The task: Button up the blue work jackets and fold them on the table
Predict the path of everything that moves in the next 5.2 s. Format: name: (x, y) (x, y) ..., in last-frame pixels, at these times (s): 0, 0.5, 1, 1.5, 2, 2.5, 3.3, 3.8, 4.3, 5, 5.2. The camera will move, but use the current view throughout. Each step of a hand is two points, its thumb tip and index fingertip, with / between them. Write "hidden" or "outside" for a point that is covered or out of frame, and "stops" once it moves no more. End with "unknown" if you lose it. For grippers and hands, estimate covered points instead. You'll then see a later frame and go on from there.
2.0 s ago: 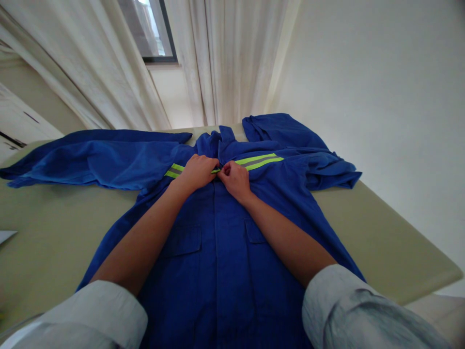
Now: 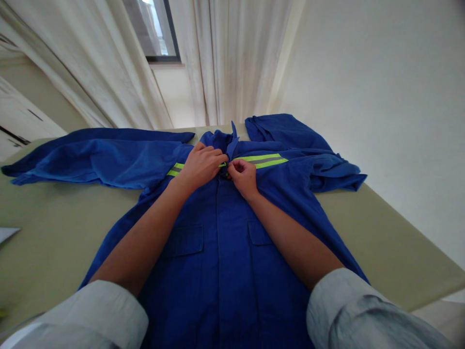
left hand: (220, 165)/(224, 164) (219, 167)/(221, 169) (219, 167)/(222, 163) (219, 165)/(222, 164) (220, 165)/(222, 168) (220, 163)/(221, 166) (220, 162)/(223, 163) (221, 162)/(221, 166) (219, 164)/(223, 167) (218, 168)/(220, 170) (219, 168)/(220, 173)
right hand: (228, 165)/(228, 168) (226, 169)/(226, 171) (226, 166)/(227, 168) (226, 165)/(228, 167) (226, 166)/(227, 169) (226, 163)/(227, 168) (226, 163)/(228, 167) (225, 162)/(228, 170) (225, 165)/(228, 171) (222, 170)/(225, 174) (223, 173)/(225, 177)

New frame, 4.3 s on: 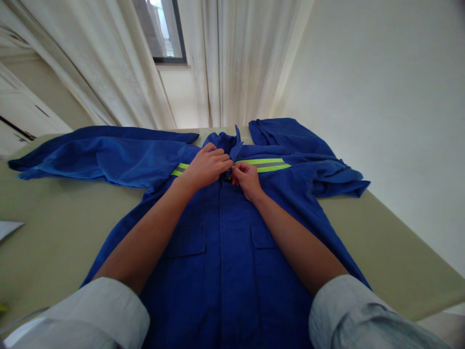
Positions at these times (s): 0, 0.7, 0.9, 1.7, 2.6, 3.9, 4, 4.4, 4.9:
left hand: (223, 166)/(226, 169) (222, 169)/(224, 172) (223, 170)/(223, 174) (220, 168)/(225, 171) (226, 171)/(225, 169) (224, 172)/(229, 172) (225, 172)/(230, 170) (222, 170)/(224, 168) (214, 164)/(217, 163)
right hand: (229, 166)/(232, 173) (226, 171)/(228, 176) (226, 174)/(228, 178) (229, 169)/(234, 176) (230, 166)/(234, 171) (227, 172)/(234, 168) (228, 171)/(234, 168) (227, 171)/(229, 170) (219, 180)/(220, 172)

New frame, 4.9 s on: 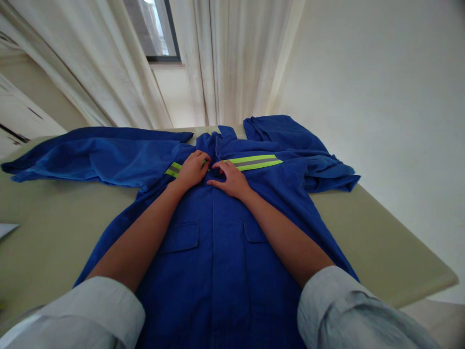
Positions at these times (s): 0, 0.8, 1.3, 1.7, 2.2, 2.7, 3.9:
blue work jacket with reflective stripes: (220, 218) (222, 222) (221, 227) (220, 228) stops
left hand: (207, 163)/(210, 162) (215, 198)/(221, 187) (218, 197)/(217, 192) (216, 197)/(216, 193) (216, 199)/(217, 198) (216, 199)/(217, 196) (215, 193)/(216, 196)
right hand: (213, 179)/(213, 170) (222, 192)/(221, 189) (223, 191)/(219, 189) (223, 192)/(219, 190) (223, 195)/(222, 194) (224, 198)/(222, 197) (218, 198)/(222, 199)

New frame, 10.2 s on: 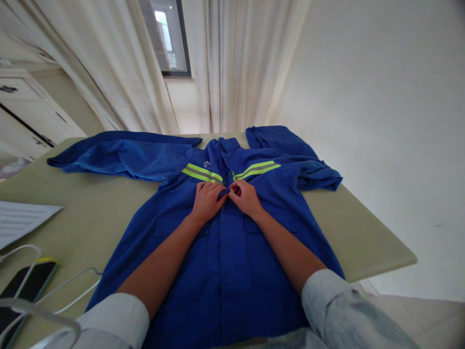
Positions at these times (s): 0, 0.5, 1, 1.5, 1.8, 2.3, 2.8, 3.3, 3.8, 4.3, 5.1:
left hand: (227, 194)/(226, 192) (226, 189)/(224, 188) (229, 184)/(227, 181) (226, 182)/(227, 180) (227, 188)/(229, 184) (230, 190)/(231, 190) (224, 183)/(231, 180) (222, 183)/(229, 181) (223, 183)/(228, 180) (225, 185)/(229, 182) (226, 190)/(228, 187)
right hand: (231, 191)/(230, 191) (227, 184)/(232, 189) (234, 178)/(235, 187) (229, 184)/(231, 184) (231, 184)/(231, 185) (233, 184)/(233, 185) (232, 184)/(232, 185) (231, 184)/(232, 184) (229, 184)/(230, 185) (232, 184)/(232, 185) (229, 188)/(229, 189)

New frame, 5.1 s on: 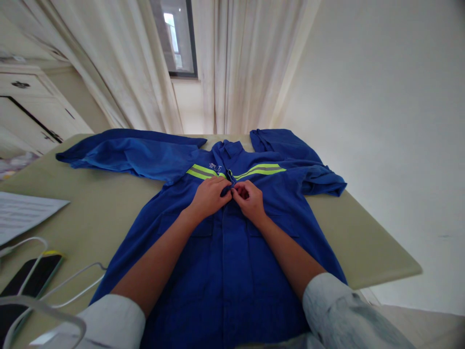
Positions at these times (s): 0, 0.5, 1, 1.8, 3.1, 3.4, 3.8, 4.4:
left hand: (230, 191)/(231, 188) (229, 192)/(232, 188) (229, 191)/(232, 187) (220, 189)/(223, 184) (226, 209)/(226, 206) (228, 211)/(230, 206) stops
right hand: (233, 190)/(233, 190) (232, 191)/(234, 191) (234, 189)/(234, 189) (227, 199)/(223, 194) (230, 206)/(230, 207) (233, 209)/(234, 210) (234, 210)/(237, 211) (234, 212)/(240, 212)

